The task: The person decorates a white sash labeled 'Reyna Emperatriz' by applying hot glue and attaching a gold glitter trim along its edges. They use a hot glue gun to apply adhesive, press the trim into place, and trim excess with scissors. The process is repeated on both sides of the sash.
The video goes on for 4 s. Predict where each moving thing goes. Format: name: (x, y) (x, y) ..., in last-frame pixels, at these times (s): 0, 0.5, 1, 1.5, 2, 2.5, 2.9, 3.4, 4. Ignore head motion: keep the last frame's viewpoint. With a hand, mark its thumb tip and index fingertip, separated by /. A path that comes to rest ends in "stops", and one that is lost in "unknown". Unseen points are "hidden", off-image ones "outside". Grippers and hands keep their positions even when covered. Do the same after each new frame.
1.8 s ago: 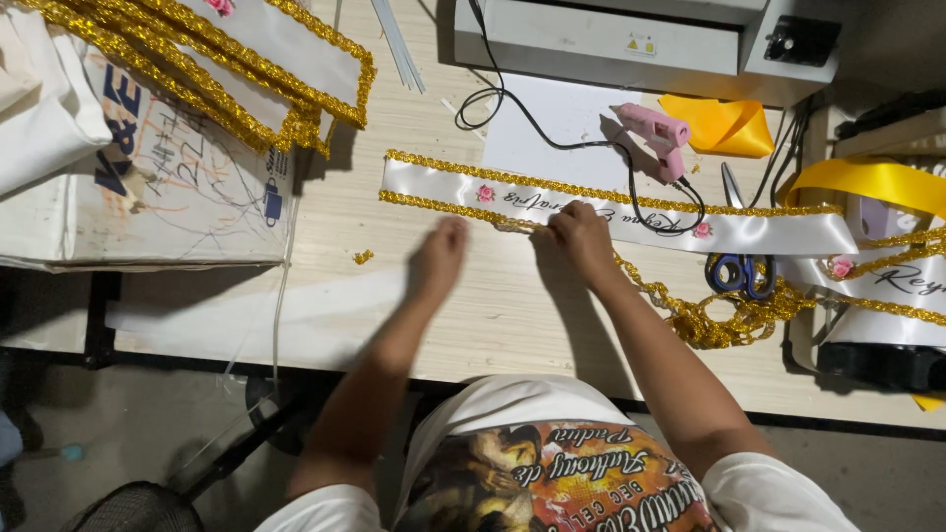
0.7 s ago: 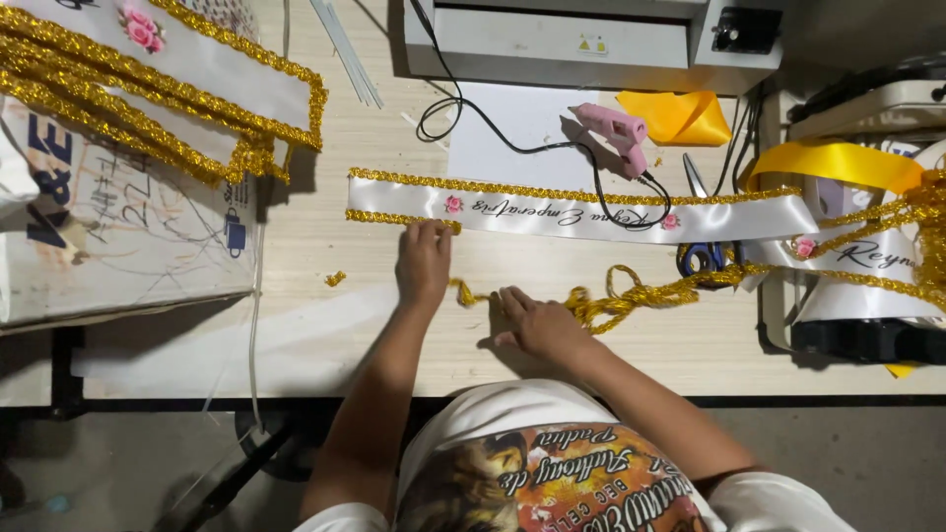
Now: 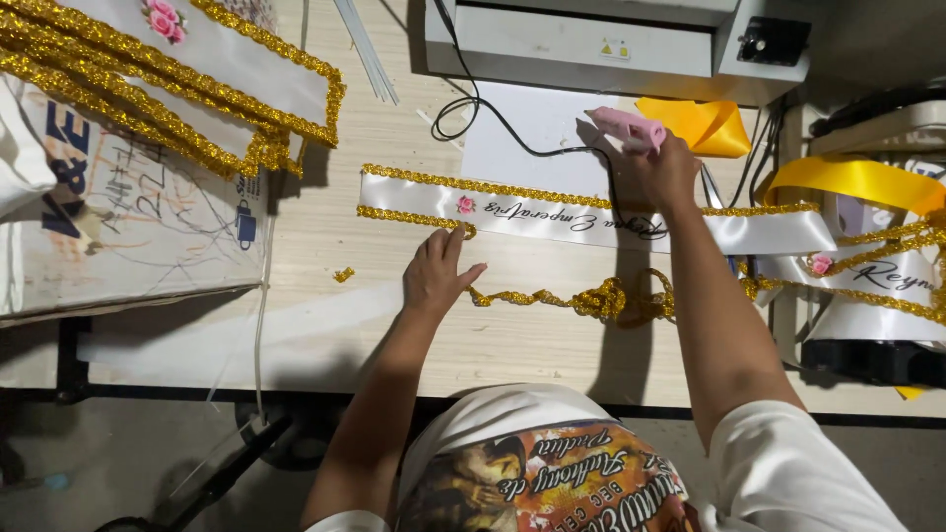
pink hot glue gun: (633, 130) (615, 111) (601, 149) (534, 198) (503, 204) (498, 202) (500, 202) (496, 202) (504, 203)
left hand: (482, 266)/(459, 227) (480, 263)/(468, 229) (477, 259)/(463, 227) (475, 256)/(455, 223) (470, 252)/(450, 222) stops
right hand: (627, 157)/(648, 131) (618, 134)/(636, 116) (611, 171)/(620, 151) (550, 212)/(549, 202) (518, 217)/(522, 208) (509, 218)/(519, 209) (512, 217)/(523, 212) (503, 218)/(516, 212) (512, 219)/(525, 210)

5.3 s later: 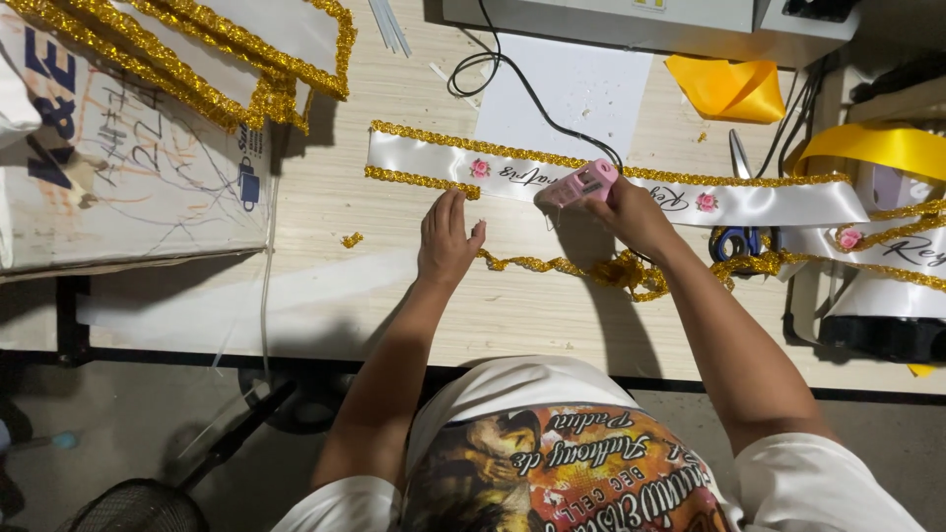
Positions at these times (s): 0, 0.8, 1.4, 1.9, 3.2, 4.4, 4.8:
pink hot glue gun: (581, 185) (600, 206) (679, 90) (658, 103) stops
gold glitter trim strand: (573, 269) (573, 269) (573, 269) (570, 264) (556, 218) (559, 209) (551, 207)
left hand: (479, 221)/(459, 192) (478, 223)/(460, 194) (480, 227)/(469, 196) (480, 217)/(475, 195) (468, 218)/(477, 194) (462, 218)/(487, 196) (462, 218)/(486, 197)
right hand: (589, 204)/(595, 200) (603, 224)/(618, 213) (666, 113)/(676, 98) (675, 165)/(660, 164) (560, 213)/(564, 214) (559, 205)/(569, 206) (561, 214)/(559, 199)

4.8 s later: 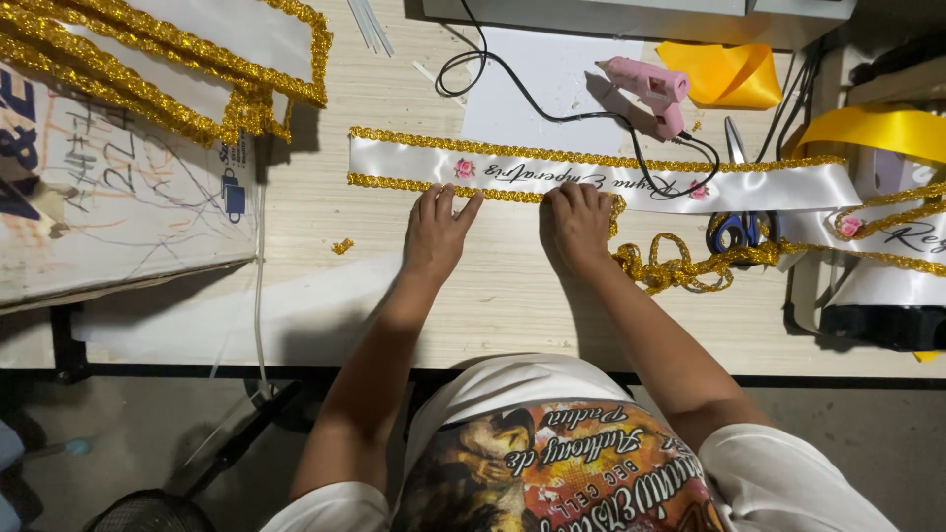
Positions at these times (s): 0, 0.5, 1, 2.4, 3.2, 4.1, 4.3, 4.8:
gold glitter trim strand: (547, 198) (571, 206) (585, 208) (585, 210) (583, 207) (571, 205) stops
left hand: (453, 214)/(476, 192) (453, 218)/(476, 194) (455, 218)/(476, 194) (481, 223)/(481, 194) (477, 222)/(480, 195) stops
right hand: (555, 206)/(552, 191) (535, 236)/(526, 208) (511, 231)/(516, 195) (530, 230)/(546, 198) (540, 227)/(550, 202) (558, 220)/(569, 212) (540, 231)/(548, 228) (482, 229)/(483, 217)

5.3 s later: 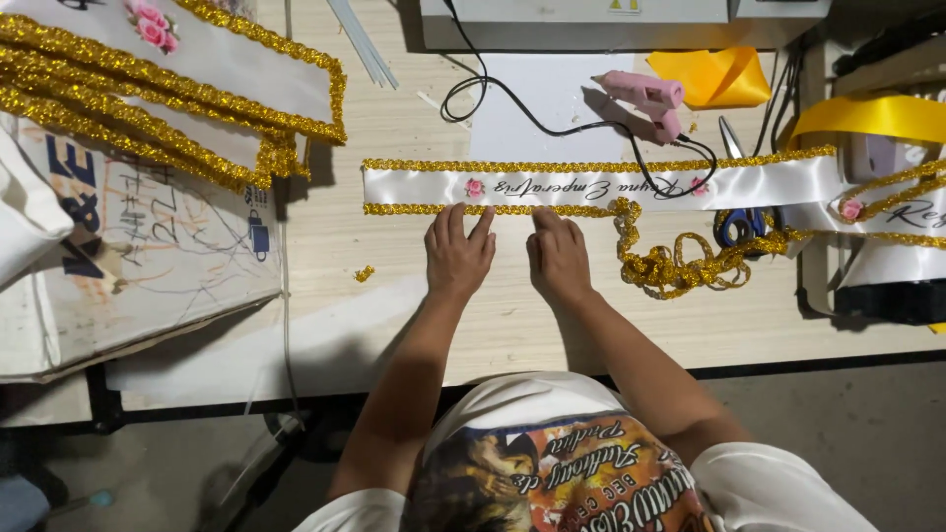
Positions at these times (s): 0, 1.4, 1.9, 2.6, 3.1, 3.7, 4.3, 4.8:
white Reyna Emperatriz sash: (596, 188) (571, 188) stops
gold glitter trim strand: (588, 211) (608, 215) (605, 211) (602, 212) (601, 213) (619, 256) (602, 257) (606, 297)
left hand: (491, 234)/(490, 206) (466, 225)/(466, 203) (441, 219)/(442, 192) (380, 178)/(375, 171) (444, 205)/(448, 203) (538, 214)/(537, 224) (486, 208)/(486, 208) (504, 214)/(498, 205)
right hand: (531, 237)/(535, 229) (609, 224)/(611, 211) (611, 208)/(613, 206) (605, 205)/(607, 207) (605, 205)/(607, 206) (542, 240)/(541, 234) (676, 259)/(676, 253) (522, 304)/(526, 313)

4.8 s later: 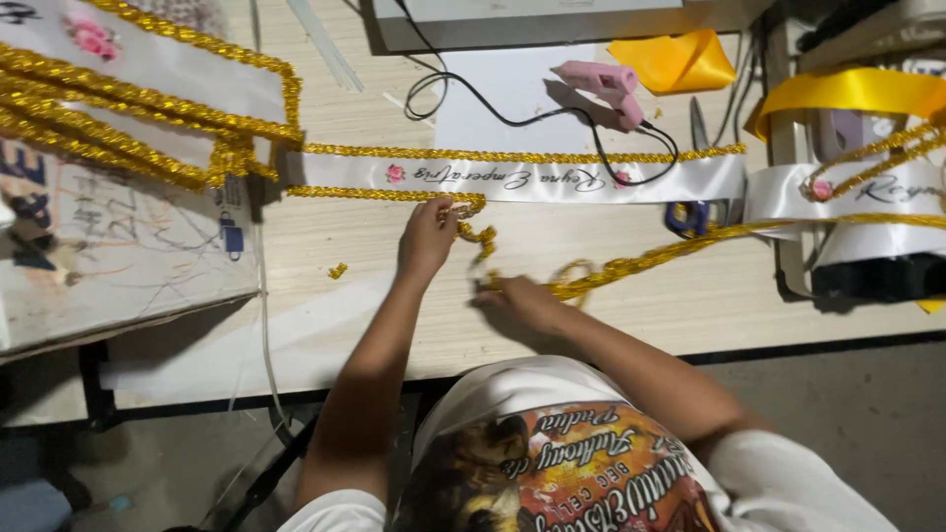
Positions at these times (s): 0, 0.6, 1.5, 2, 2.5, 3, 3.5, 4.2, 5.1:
pink hot glue gun: (605, 84) (605, 84) (605, 84) (605, 84) (605, 84) (605, 84) (605, 84) (605, 84) (578, 68)
gold glitter trim strand: (562, 288) (528, 252) (586, 274) (607, 278) (614, 277) (596, 268) (562, 267) (547, 257) (542, 274)
left hand: (456, 212)/(451, 204) (525, 277)/(510, 248) (493, 298)/(485, 293) (501, 338)/(483, 330) (585, 280)/(594, 267) (545, 301)/(546, 292) (430, 287)/(440, 278) (419, 310)/(415, 297) (498, 275)/(497, 252)
right hand: (477, 300)/(485, 309) (527, 292)/(527, 253) (683, 250)/(670, 236) (670, 260)/(657, 265) (669, 282)/(650, 269) (653, 264)/(668, 230) (683, 260)/(686, 245) (691, 262)/(702, 260) (596, 89)/(603, 74)

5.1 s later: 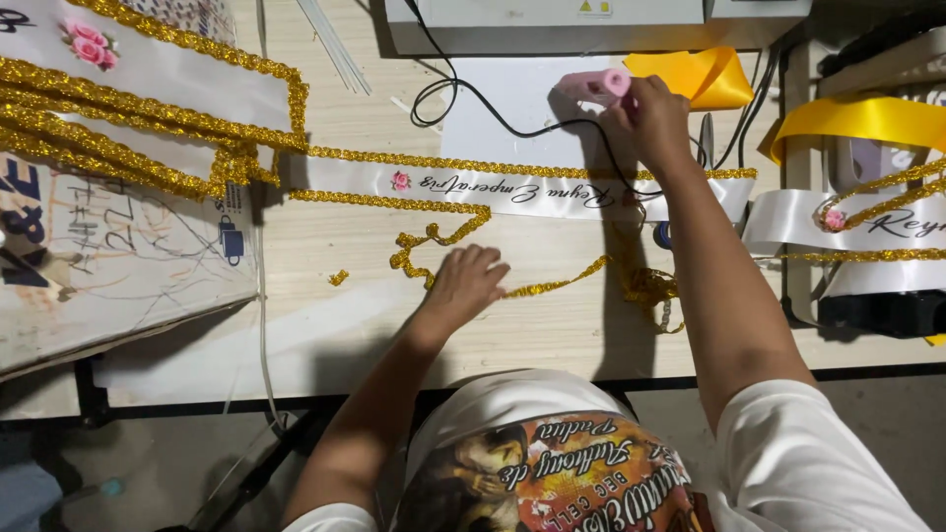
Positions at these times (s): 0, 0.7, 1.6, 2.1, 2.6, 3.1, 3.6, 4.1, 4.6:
pink hot glue gun: (599, 87) (582, 95) (539, 76) (537, 73) (540, 83) (560, 122) (563, 107) (580, 163) (553, 173)
gold glitter trim strand: (547, 287) (541, 255) (541, 255) (541, 255) (541, 255) (541, 255) (541, 255) (549, 235) (547, 232)
translucent glue stick: hidden hidden (323, 0) (313, 2) (415, 82) (546, 122) (622, 151) (681, 131) (661, 106)
left hand: (504, 290)/(504, 267) (511, 295)/(508, 288) (379, 51)/(352, 53) (351, 52)/(346, 54) (472, 78)/(473, 77) (529, 116)/(551, 93) (551, 118)/(551, 73) (498, 207)/(490, 201) (478, 204)/(475, 200)
right hand: (615, 109)/(624, 95) (597, 122)/(605, 93) (560, 108)/(568, 85) (554, 107)/(561, 84) (552, 118)/(557, 93) (544, 133)/(552, 104) (563, 134)/(568, 106) (592, 178)/(583, 177) (558, 185)/(557, 178)

